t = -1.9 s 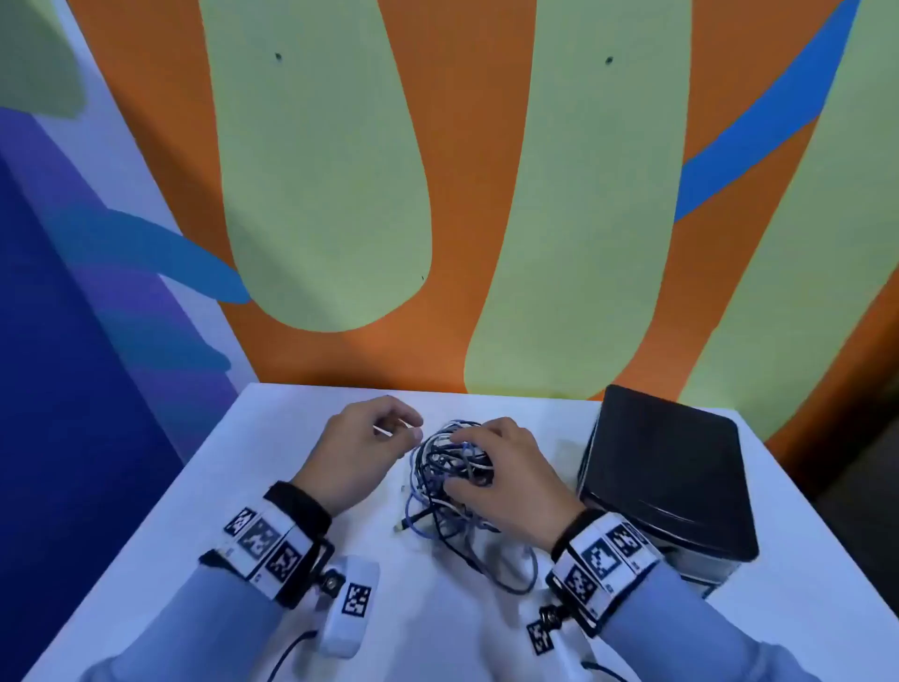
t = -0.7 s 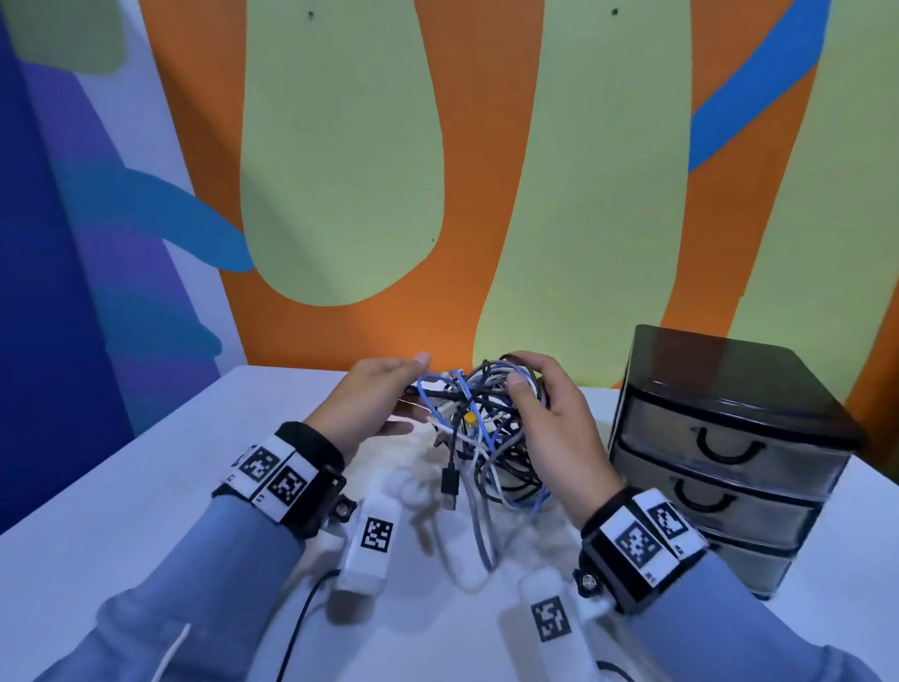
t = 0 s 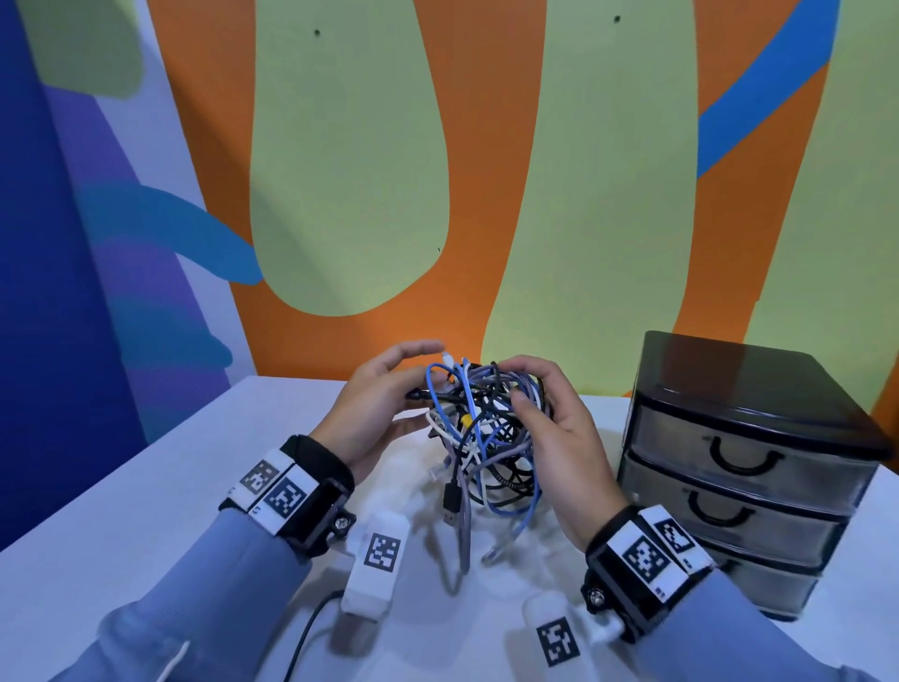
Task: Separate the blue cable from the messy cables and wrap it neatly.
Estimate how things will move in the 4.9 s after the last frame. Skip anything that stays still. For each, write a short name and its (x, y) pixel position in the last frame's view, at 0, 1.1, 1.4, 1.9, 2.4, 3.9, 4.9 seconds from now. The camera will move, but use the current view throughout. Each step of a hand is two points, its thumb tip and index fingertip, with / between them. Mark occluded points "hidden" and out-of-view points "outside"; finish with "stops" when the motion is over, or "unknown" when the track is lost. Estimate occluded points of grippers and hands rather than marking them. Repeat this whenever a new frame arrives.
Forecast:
tangled bundle of cables: (485, 429) (490, 426) (504, 442) (481, 445) (477, 446) (463, 447) (456, 445)
blue network cable: (465, 408) (473, 416) (490, 412) (460, 448) (459, 443) (470, 432) (450, 411)
left hand: (444, 375)/(449, 351) (475, 388)/(441, 330) (466, 469)/(460, 447) (436, 404)/(438, 398) (447, 426)/(454, 431) (457, 398)/(464, 390) (453, 403)/(444, 413)
right hand: (519, 394)/(498, 370) (505, 417)/(516, 365) (511, 413)/(524, 378) (517, 440)/(494, 381) (486, 438)/(504, 473) (483, 413)/(479, 429) (470, 435)/(466, 379)

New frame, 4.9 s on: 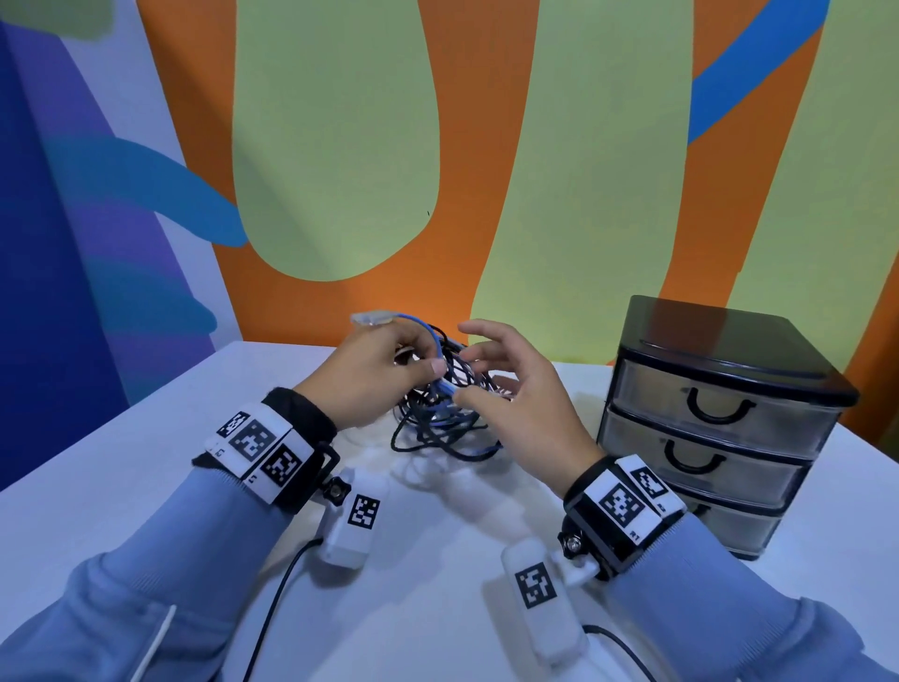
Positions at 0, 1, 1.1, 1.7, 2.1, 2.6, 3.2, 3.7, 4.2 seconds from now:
tangled bundle of cables: (444, 401) (446, 401) (447, 397) (458, 385) (461, 381) (451, 377) (434, 393) (434, 424) (434, 413)
blue network cable: (438, 368) (447, 368) (447, 365) (456, 377) (461, 378) (448, 378) (434, 390) (441, 424) (441, 403)
left hand: (441, 361)/(433, 371) (434, 360)/(441, 352) (435, 357)/(438, 357) (426, 369)/(432, 364) (447, 401)/(439, 398) (428, 335)/(417, 339) (429, 311)/(431, 329) (463, 355)/(459, 349) (446, 328)/(443, 341)
right hand: (458, 390)/(455, 335) (475, 363)/(470, 376) (484, 361)/(479, 368) (501, 357)/(492, 357) (495, 353)/(492, 351) (506, 371)/(485, 375) (488, 327)/(508, 311) (465, 377)/(456, 352) (483, 373)/(466, 356)

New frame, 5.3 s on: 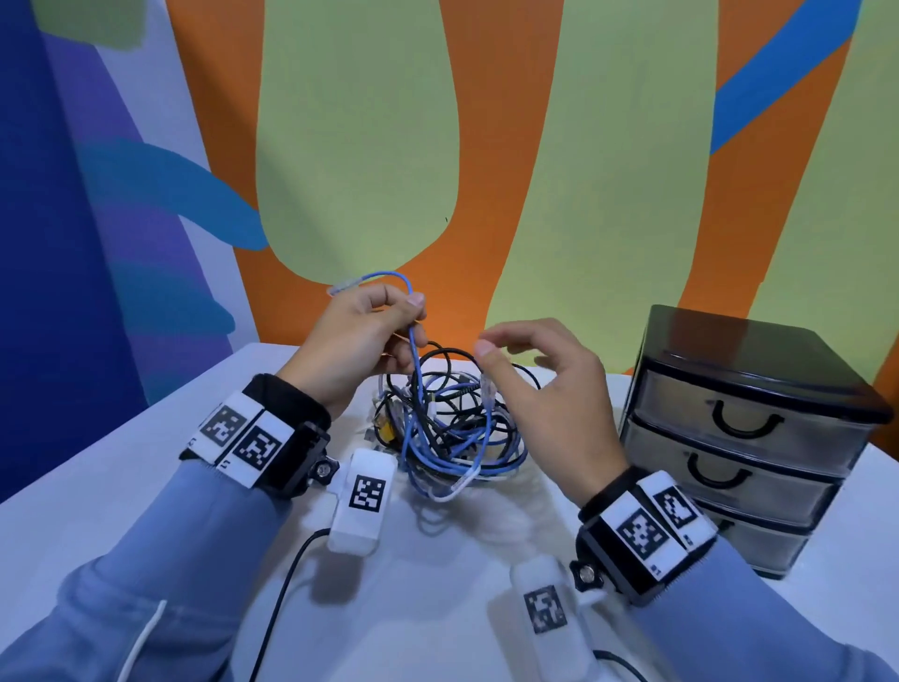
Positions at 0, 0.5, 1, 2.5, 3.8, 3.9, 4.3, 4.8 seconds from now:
tangled bundle of cables: (449, 422) (445, 439) (469, 418) (488, 420) (458, 396) (459, 395) (461, 401) (454, 418)
blue network cable: (428, 404) (443, 400) (468, 429) (393, 356) (413, 321) (426, 333) (444, 380) (482, 345)
left hand: (422, 297)/(422, 319) (470, 360)/(462, 363) (478, 406)/(457, 389) (385, 302)/(365, 315) (389, 315)/(397, 323) (405, 332)/(413, 341) (444, 357)/(442, 358) (484, 356)/(457, 358)
right hand: (482, 347)/(483, 342) (430, 438)/(455, 445) (473, 370)/(472, 398) (478, 362)/(521, 399) (484, 378)/(487, 346) (484, 374)/(482, 359) (477, 365)/(473, 367) (497, 342)/(496, 346)

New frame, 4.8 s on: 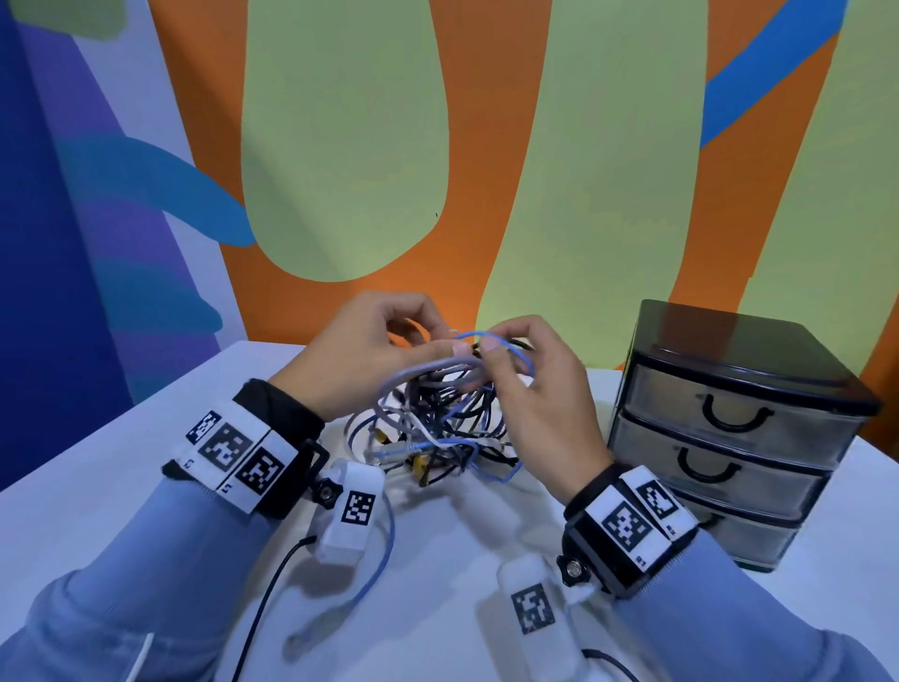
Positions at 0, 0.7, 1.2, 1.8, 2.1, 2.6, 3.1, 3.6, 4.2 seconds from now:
tangled bundle of cables: (442, 415) (429, 402) (407, 402) (410, 397) (412, 402) (434, 417) (445, 418) (441, 408) (421, 386)
blue network cable: (471, 340) (499, 281) (268, 326) (281, 353) (437, 243) (466, 253) (455, 259) (431, 319) (418, 312)
left hand: (473, 351)/(446, 354) (425, 309)/(409, 338) (361, 224)/(385, 246) (314, 247)/(324, 250) (331, 294)/(334, 278) (408, 285)/(398, 280) (457, 404)/(455, 415) (456, 358)/(463, 364) (414, 317)/(420, 322)
right hand: (487, 337)/(485, 341) (569, 292)/(476, 322) (444, 366)/(445, 315) (433, 432)/(425, 412) (495, 352)/(485, 364) (497, 340)/(490, 344) (498, 345)/(495, 340) (489, 364)/(468, 351) (473, 413)/(463, 392)

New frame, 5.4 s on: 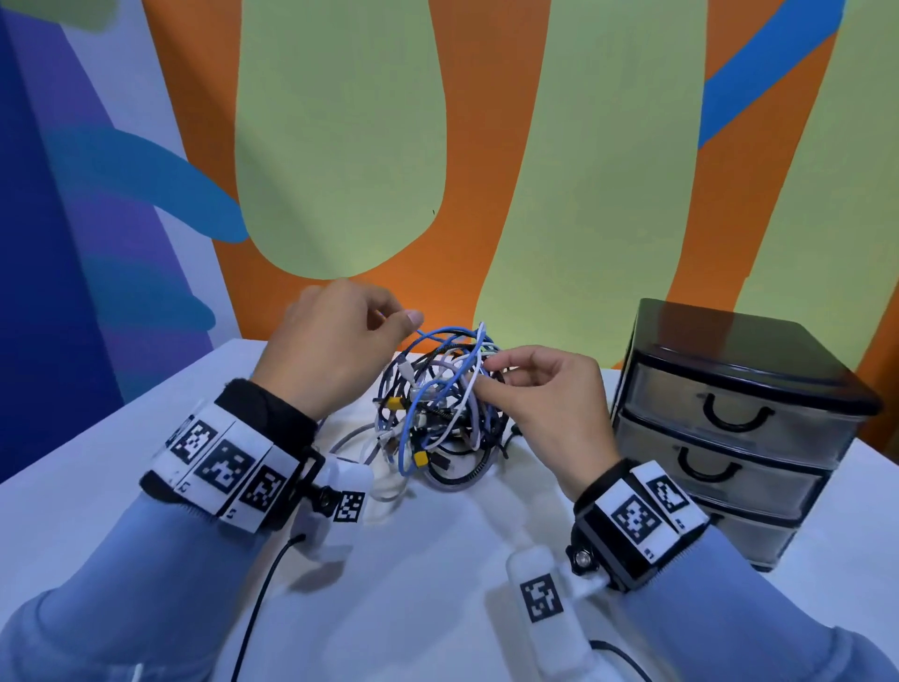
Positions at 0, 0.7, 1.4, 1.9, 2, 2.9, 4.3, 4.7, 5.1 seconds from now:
tangled bundle of cables: (441, 405) (440, 402) (435, 417) (437, 419) (437, 422) (451, 417) (476, 414) (479, 413) (485, 415)
blue network cable: (435, 366) (471, 338) (432, 375) (387, 343) (373, 321) (325, 276) (389, 245) (298, 214) (333, 263)
left hand: (420, 307)/(406, 332) (436, 344)/(445, 334) (446, 353)/(444, 363) (463, 315)/(464, 326) (455, 294)/(453, 304) (340, 239)/(395, 244) (360, 218)/(369, 243) (222, 197)/(238, 221) (272, 226)/(283, 248)
right hand: (466, 372)/(486, 368) (500, 341)/(495, 344) (447, 360)/(430, 367) (450, 379)/(449, 348) (447, 382)/(436, 357) (454, 377)/(446, 336) (488, 367)/(473, 354) (502, 370)/(478, 351) (472, 371)/(483, 360)

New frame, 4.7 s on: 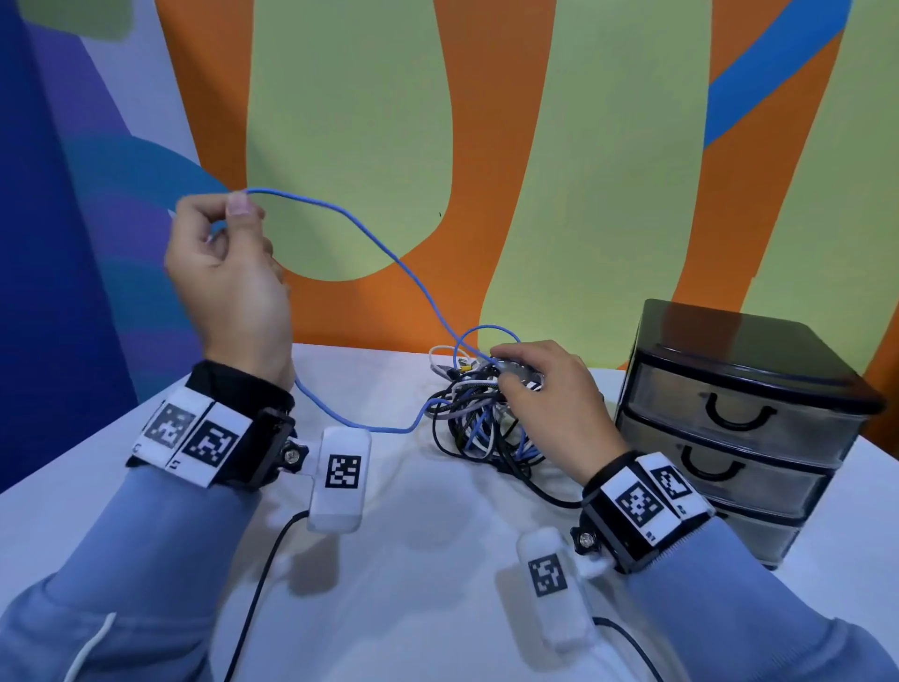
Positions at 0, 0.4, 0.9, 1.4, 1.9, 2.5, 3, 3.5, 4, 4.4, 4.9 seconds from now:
tangled bundle of cables: (485, 412) (490, 413) (490, 414) (488, 413) (481, 410) (457, 399) (461, 390) (470, 409) (452, 419) (454, 387) (467, 418)
blue network cable: (309, 218) (342, 265) (410, 417) (418, 427) (448, 336) (407, 304) (389, 305) (454, 398) (448, 345) (416, 310) (457, 424)
left hand: (237, 202)/(252, 225) (284, 230)/(294, 251) (435, 344)/(419, 323) (440, 404)/(423, 414) (437, 319)/(425, 335) (369, 272)/(364, 290) (340, 267)/(336, 284) (454, 363)/(460, 360) (439, 300)/(429, 311) (363, 252)/(362, 272) (468, 374)/(464, 360)
right hand: (507, 370)/(484, 351) (478, 370)/(488, 360) (485, 391)/(470, 371) (486, 399)/(449, 387) (484, 372)/(463, 373) (481, 365)/(481, 361) (499, 378)/(500, 367) (519, 392)/(493, 374) (514, 409)/(468, 404) (529, 398)/(488, 398) (527, 407)/(499, 412)

